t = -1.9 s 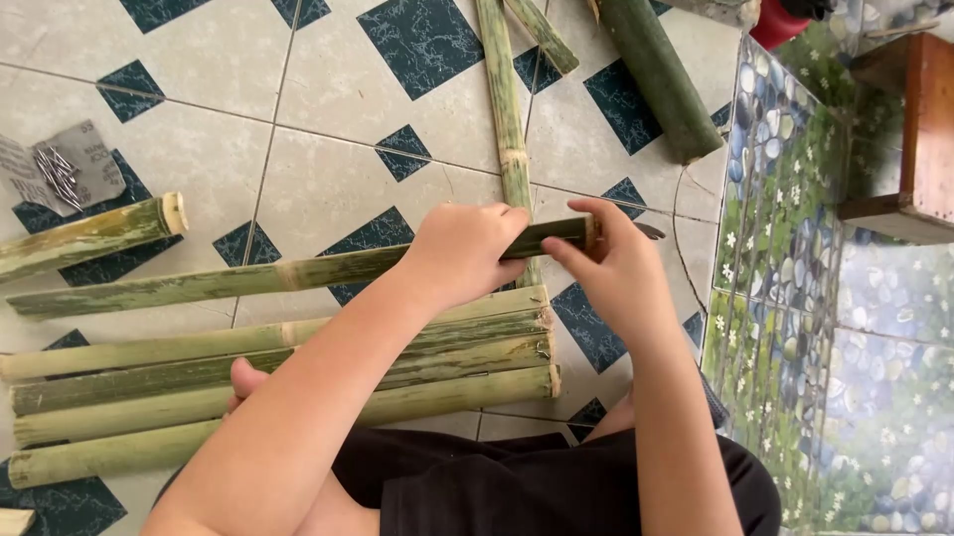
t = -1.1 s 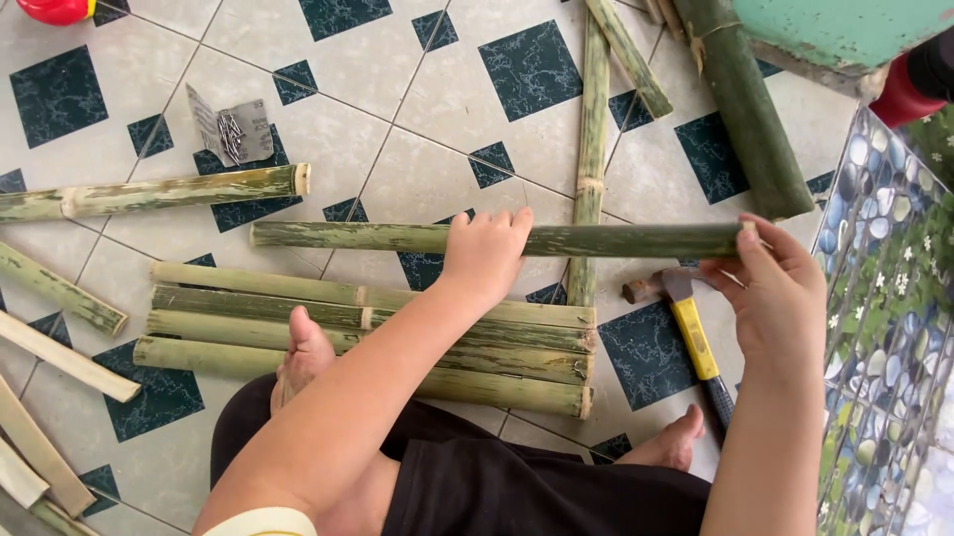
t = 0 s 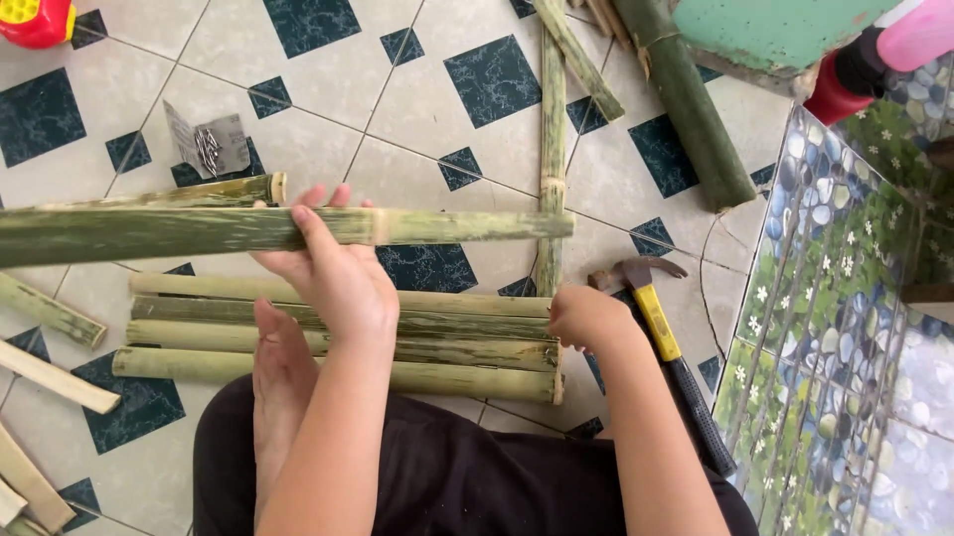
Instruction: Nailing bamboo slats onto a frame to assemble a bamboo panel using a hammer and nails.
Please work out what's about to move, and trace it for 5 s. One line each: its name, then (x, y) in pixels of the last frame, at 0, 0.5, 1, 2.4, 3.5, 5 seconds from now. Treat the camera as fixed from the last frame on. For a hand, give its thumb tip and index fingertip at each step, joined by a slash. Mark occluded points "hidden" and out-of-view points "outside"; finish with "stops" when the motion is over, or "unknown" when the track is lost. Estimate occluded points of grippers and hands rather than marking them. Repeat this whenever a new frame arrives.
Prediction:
green split bamboo slat: (306, 229) (359, 237) (372, 227) (357, 256) (326, 262) (316, 270)
left hand: (294, 207)/(255, 207) (354, 228)/(334, 220) (368, 221)/(350, 212) (320, 247)/(280, 253) (416, 204)/(416, 184) (458, 281)/(475, 267)
right hand: (560, 333)/(560, 334) (497, 369)/(476, 365) (511, 367)/(512, 375) (544, 344)/(548, 357) (534, 318)/(537, 313) (548, 270)/(547, 269)

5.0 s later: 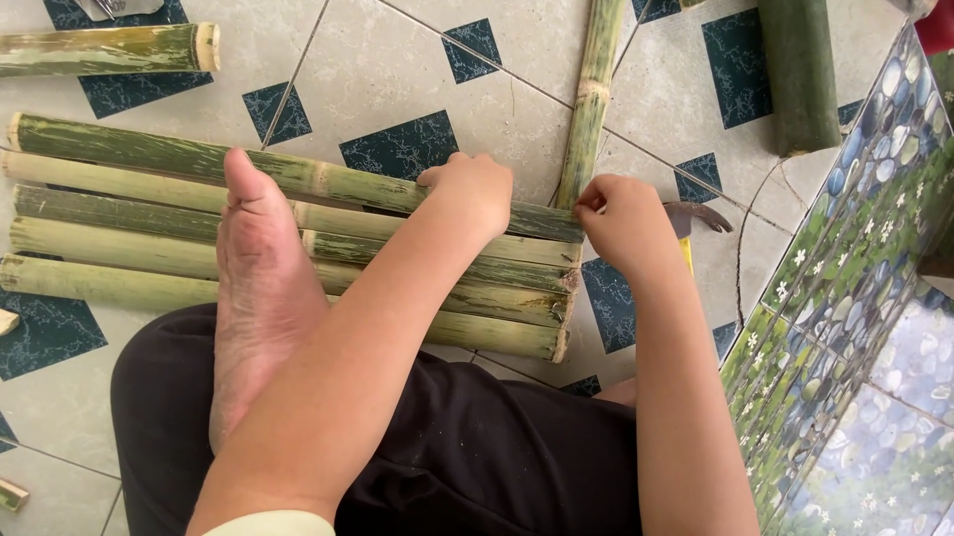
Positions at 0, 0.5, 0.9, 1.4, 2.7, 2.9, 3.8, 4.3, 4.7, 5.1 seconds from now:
green split bamboo slat: (298, 177) (303, 177) (239, 146) (230, 137) (306, 150) (306, 150) (306, 150) (307, 158) stops
claw hammer with yellow and black handle: (690, 283) (690, 283) (690, 283) (690, 283) (690, 283) (690, 283) (716, 264) (748, 243) (679, 243) (663, 247)
left hand: (472, 211)/(494, 195) (509, 229)/(507, 188) (427, 194)/(421, 148) (448, 166)/(468, 134) (621, 162)/(622, 155) (609, 149)/(612, 143) (553, 175)/(551, 170) (543, 166)/(547, 165) (547, 173)/(549, 174) (544, 172)/(548, 175)
right hand: (584, 212)/(581, 209) (585, 205)/(582, 204) (560, 191)/(558, 183) (591, 166)/(587, 156) (625, 151)/(609, 143) (657, 175)/(644, 159) (699, 263)/(721, 252) (713, 205)/(744, 214) (655, 214)/(672, 214) (641, 223)/(658, 218)

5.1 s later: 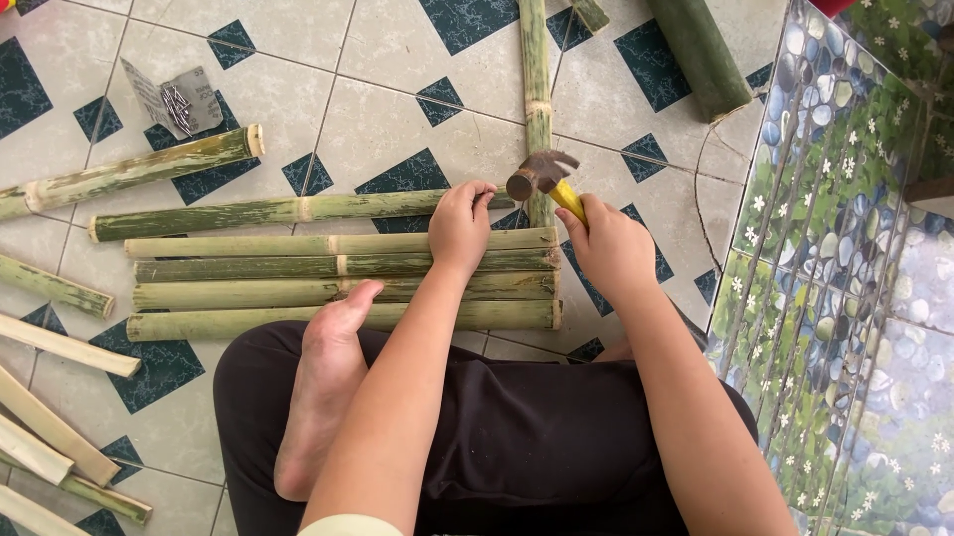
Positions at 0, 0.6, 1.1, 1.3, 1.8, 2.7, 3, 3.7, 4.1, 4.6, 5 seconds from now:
green split bamboo slat: (301, 210) (303, 208) (301, 208) (301, 210) (300, 210) (296, 213) (291, 211) (280, 206) (281, 210) stops
claw hammer with yellow and black handle: (590, 229) (583, 232) (582, 233) (580, 232) (571, 234) (575, 236) (553, 240) (535, 233) (534, 239) (531, 234) (531, 243)
right hand: (563, 213)/(583, 208) (559, 213)/(574, 216) (560, 217)/(575, 220) (557, 215)/(574, 217) (550, 224)/(567, 225) (552, 228)/(567, 244) (532, 230)/(560, 239) (513, 220)/(542, 228) (516, 230)/(545, 238) stops

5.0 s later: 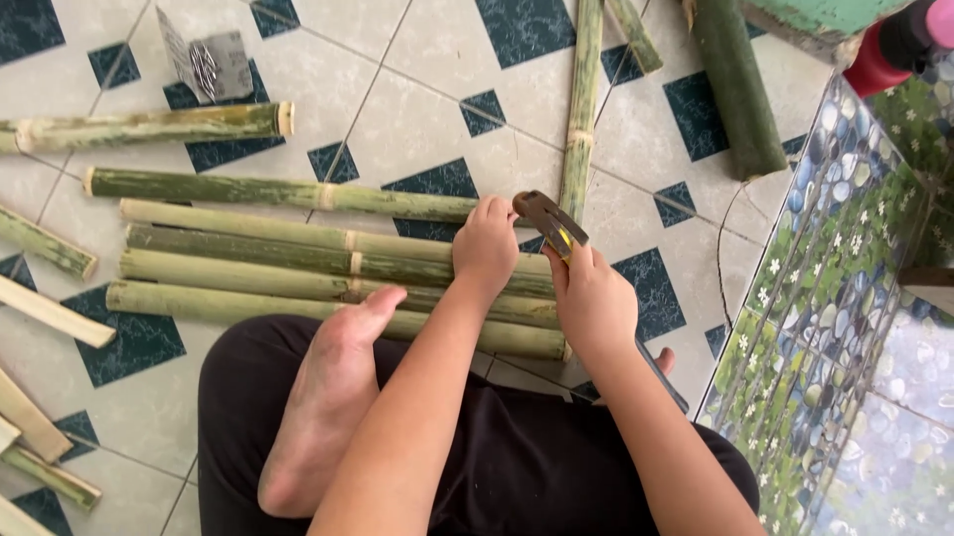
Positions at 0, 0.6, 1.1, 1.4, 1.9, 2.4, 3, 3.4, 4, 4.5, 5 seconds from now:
claw hammer with yellow and black handle: (580, 272) (582, 269) (578, 272) (584, 274) (582, 280) (578, 282) (583, 279) (575, 290) (583, 286) (600, 283) (601, 286)
left hand: (512, 212)/(506, 218) (515, 217)/(506, 227) (515, 220)/(508, 230) (516, 219)/(508, 227) (513, 227)/(507, 232) (514, 228)/(510, 230) (513, 227)/(508, 236) (514, 232)/(512, 239) (505, 230)/(507, 233) (508, 237)/(513, 225) (500, 239)/(505, 221)
right hand: (547, 250)/(573, 270) (547, 250)/(573, 272) (542, 256)/(569, 277) (544, 262)/(574, 283) (546, 269)/(575, 290) (547, 270)/(573, 284) (552, 265)/(579, 286) (547, 277)/(567, 288) (549, 269)/(575, 292) (570, 263)/(593, 284) (571, 269)/(591, 286)

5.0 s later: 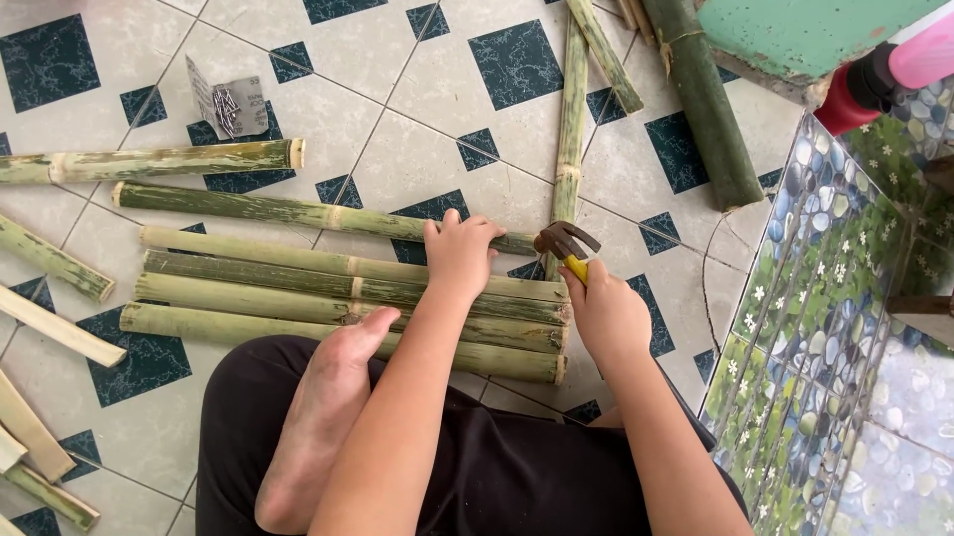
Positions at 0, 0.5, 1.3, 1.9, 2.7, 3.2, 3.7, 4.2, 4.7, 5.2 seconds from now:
claw hammer with yellow and black handle: (593, 289) (596, 290) (616, 298) (626, 347) (605, 320) (619, 299) (629, 315) (619, 323) (585, 303) (583, 300)
small metal nail: hidden hidden hidden hidden hidden (503, 191) (505, 178) (506, 205) (505, 206) (503, 214)
left hand: (496, 248)/(501, 231) (498, 230)/(500, 217) (525, 227)/(532, 216) (418, 369)/(432, 357) (463, 248)/(462, 247) (496, 195)/(502, 197) (499, 176)/(501, 179) (499, 203)/(502, 208) stops
right hand: (565, 274)/(584, 290) (566, 275)/(589, 294) (587, 280)/(606, 301) (606, 335)/(621, 346) (578, 292)/(594, 316) (590, 279)/(599, 292) (599, 313)/(612, 291) (586, 316)/(598, 306) (562, 299)/(565, 288) (566, 295)/(569, 279)

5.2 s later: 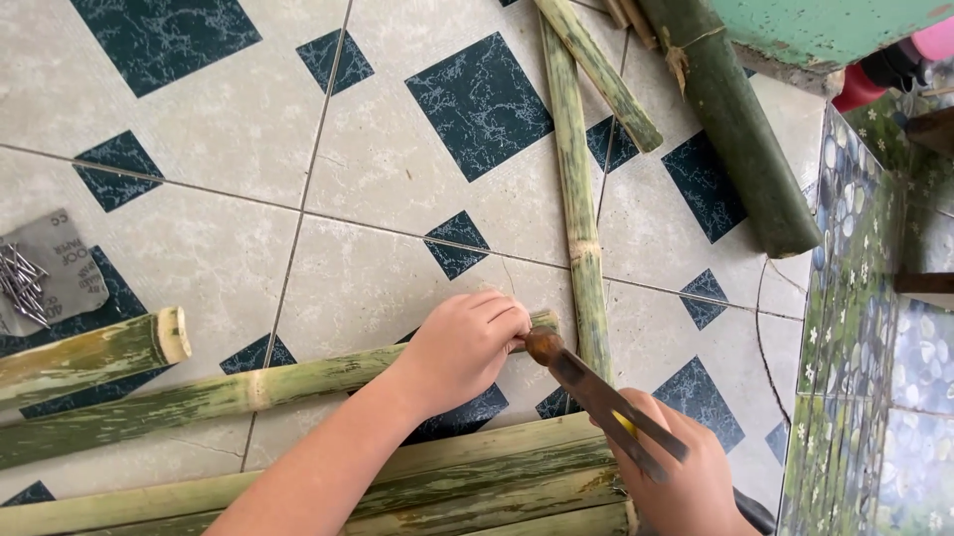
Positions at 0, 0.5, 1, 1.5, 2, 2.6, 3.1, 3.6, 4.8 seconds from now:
claw hammer with yellow and black handle: (641, 444) (652, 449) (642, 449) (704, 430) (699, 426) (699, 431) (687, 433) (677, 433) (649, 430)
small metal nail: (520, 343) (517, 353) (514, 362) (557, 381) (540, 360) (519, 333) (520, 333) (518, 332) hidden
left hand: (511, 339)/(519, 333) (515, 341)/(518, 335) (494, 337)/(515, 333) (520, 380)/(549, 362) (542, 353)/(554, 349) (509, 338)/(517, 336) (506, 334)/(520, 334) (503, 334)/(517, 330) (498, 341)/(514, 333)
right hand: (614, 431)/(615, 410) (625, 451)/(626, 424) (620, 454)/(618, 423) (670, 408)/(677, 388) (663, 408)/(672, 400) (664, 411)/(678, 410) (648, 416)/(660, 411) (640, 417)/(651, 414) (613, 415)/(622, 393)

